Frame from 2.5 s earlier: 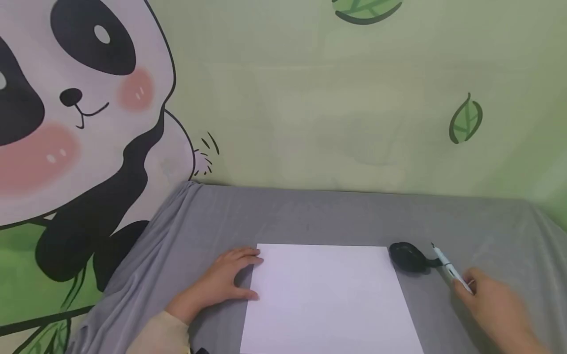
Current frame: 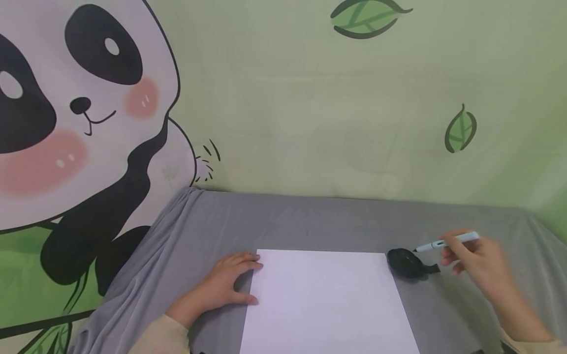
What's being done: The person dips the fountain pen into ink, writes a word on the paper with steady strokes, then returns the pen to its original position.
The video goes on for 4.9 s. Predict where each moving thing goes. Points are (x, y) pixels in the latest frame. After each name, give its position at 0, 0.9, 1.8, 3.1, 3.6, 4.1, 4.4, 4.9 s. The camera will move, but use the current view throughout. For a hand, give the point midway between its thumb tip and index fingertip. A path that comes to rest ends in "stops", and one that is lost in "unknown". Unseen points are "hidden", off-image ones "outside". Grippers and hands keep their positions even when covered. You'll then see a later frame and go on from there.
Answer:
light blue fountain pen: (447, 242) (429, 249) (431, 254) stops
right hand: (426, 232) (406, 238) (402, 246) stops

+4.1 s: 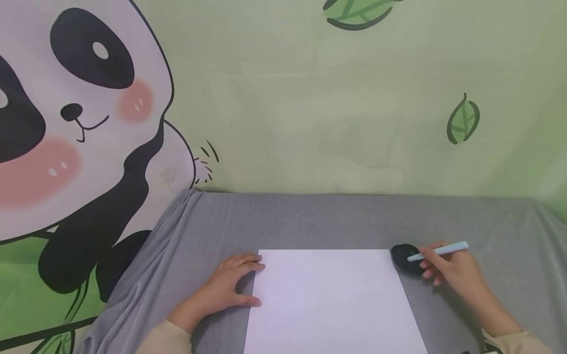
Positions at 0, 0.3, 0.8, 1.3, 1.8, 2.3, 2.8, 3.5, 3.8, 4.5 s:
light blue fountain pen: (436, 252) (439, 252) (436, 253) (442, 249) (447, 241) (434, 235) (413, 229) (375, 240) (362, 249) (346, 263)
right hand: (406, 244) (408, 245) (407, 245) (408, 244) (412, 236) (396, 230) (377, 227) (344, 240) (335, 249) (322, 260)

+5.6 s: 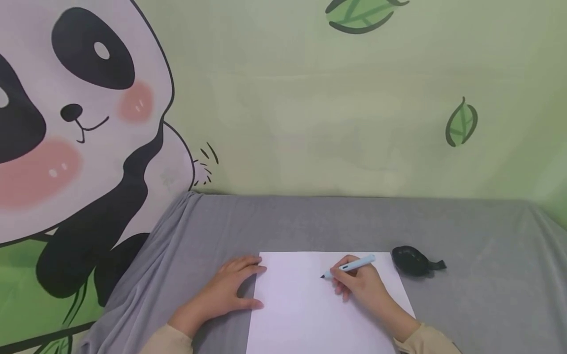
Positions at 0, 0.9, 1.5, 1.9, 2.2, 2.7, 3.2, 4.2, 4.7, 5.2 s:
light blue fountain pen: (348, 267) (352, 267) (354, 267) (355, 266) (357, 267) (360, 265) (362, 265) (366, 264) stops
right hand: (325, 264) (327, 263) (330, 262) (332, 261) (333, 261) (336, 260) (338, 259) (342, 258) stops

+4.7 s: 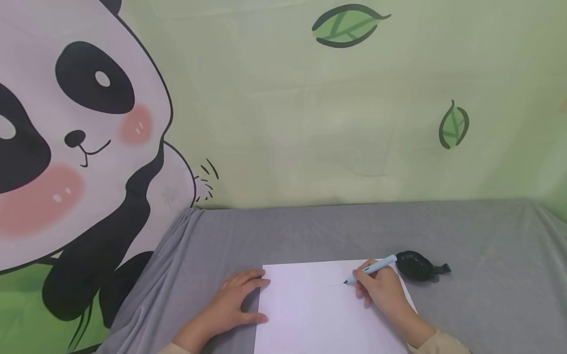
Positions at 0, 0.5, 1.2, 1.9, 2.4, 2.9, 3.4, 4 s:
right hand: (346, 265) (347, 265) (350, 265) (350, 262) (338, 263) (336, 265) stops

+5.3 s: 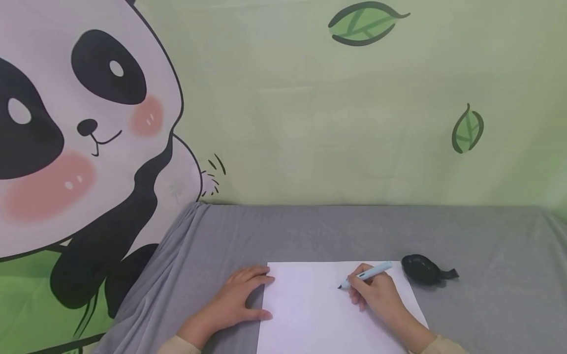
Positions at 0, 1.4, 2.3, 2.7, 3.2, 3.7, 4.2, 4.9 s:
right hand: (340, 272) (337, 278) (335, 282) (334, 284) (337, 276) (344, 268) (342, 269) (340, 272)

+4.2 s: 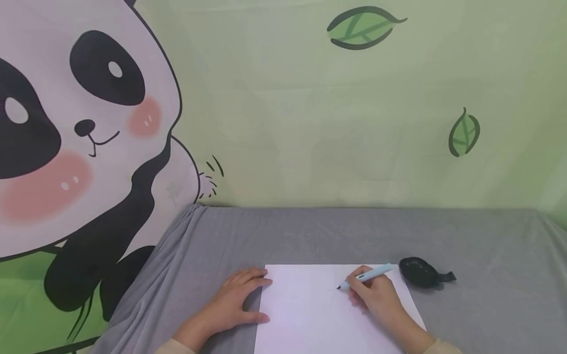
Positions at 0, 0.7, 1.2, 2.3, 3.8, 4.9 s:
light blue fountain pen: (365, 277) (363, 278) (364, 278) (370, 279) (376, 280) (379, 278)
right hand: (339, 271) (338, 274) (340, 274) (345, 276) (353, 278) (355, 277)

